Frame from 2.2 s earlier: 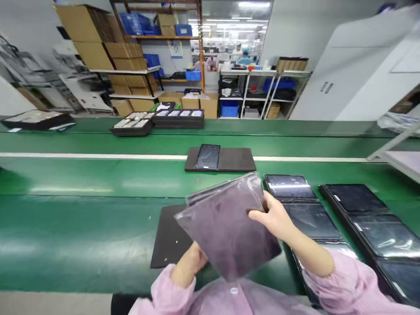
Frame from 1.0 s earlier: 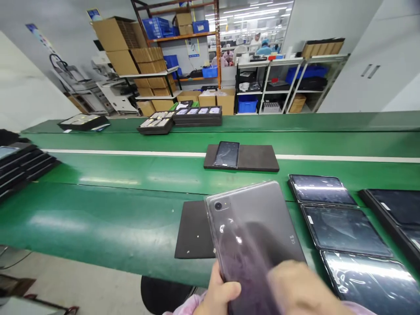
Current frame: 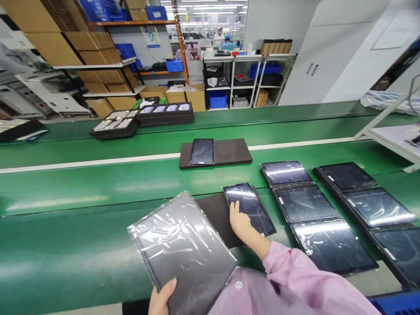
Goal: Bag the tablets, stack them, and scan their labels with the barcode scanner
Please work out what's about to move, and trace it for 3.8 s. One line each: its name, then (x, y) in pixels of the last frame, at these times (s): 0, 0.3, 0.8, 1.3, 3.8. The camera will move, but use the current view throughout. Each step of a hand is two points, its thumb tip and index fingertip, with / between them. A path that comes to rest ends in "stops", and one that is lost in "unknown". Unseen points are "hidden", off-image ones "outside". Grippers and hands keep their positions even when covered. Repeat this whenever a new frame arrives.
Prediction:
tablet in clear bag: (249, 209) (233, 212) stops
tablet in clear bag: (191, 250) (201, 251) (227, 231) (215, 245) (214, 219)
right hand: (239, 217)/(234, 204) (229, 213)/(229, 220) unknown

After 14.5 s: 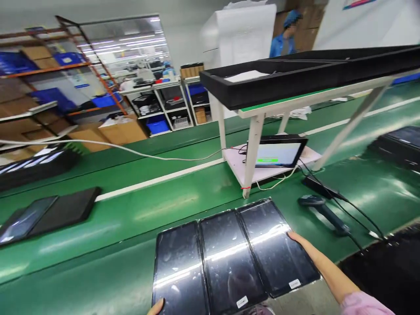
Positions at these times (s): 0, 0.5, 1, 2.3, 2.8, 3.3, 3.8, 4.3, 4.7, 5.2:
tablet in clear bag: (276, 245) (238, 248) (234, 231) (224, 221) (210, 225) (219, 222) (226, 216) (229, 216) (230, 217) (234, 218)
tablet in clear bag: (230, 262) (192, 273) (191, 255) (183, 243) (168, 248) (179, 246) (187, 241) (189, 240) (190, 239) (194, 240)
tablet in clear bag: (179, 273) (137, 306) (137, 285) (132, 271) (123, 258) (127, 276) (136, 272) (138, 271) (139, 270) (142, 270)
foam tray of three tablets: hidden hidden outside (189, 291) (183, 300) stops
black handheld barcode scanner: (323, 213) (323, 213) (323, 213) (323, 213) (319, 207) (292, 264) (251, 308) outside outside outside
right hand: (282, 233)/(274, 229) (241, 241)/(241, 229) (233, 234)/(235, 216) (239, 228)/(242, 214) (318, 211)/(327, 205) (283, 261)/(280, 251) (239, 309)/(243, 283) outside/(232, 299) outside outside

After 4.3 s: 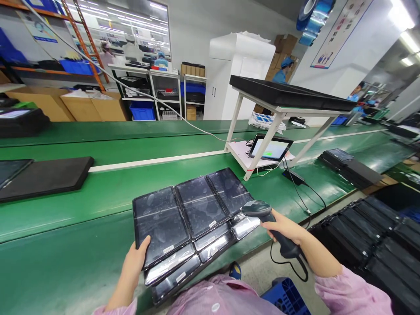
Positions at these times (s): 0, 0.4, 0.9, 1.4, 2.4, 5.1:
black handheld barcode scanner: (272, 225) (237, 247) (222, 261) (185, 290) (193, 301) (275, 233)
right hand: (263, 226)/(261, 218) (231, 248)/(232, 237) (217, 262)/(219, 250) (179, 283)/(189, 264) (184, 297)/(192, 279) (268, 234)/(267, 225)

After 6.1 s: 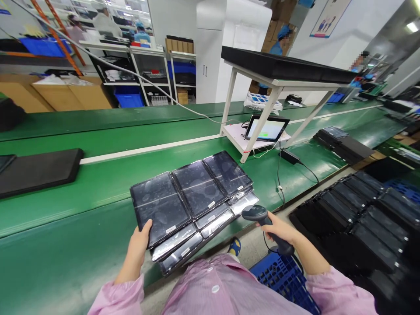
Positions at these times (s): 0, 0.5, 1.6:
black handheld barcode scanner: (266, 227) (243, 247) (240, 249)
right hand: (261, 230)/(258, 220) (239, 251)/(235, 236) (233, 251)/(232, 237)

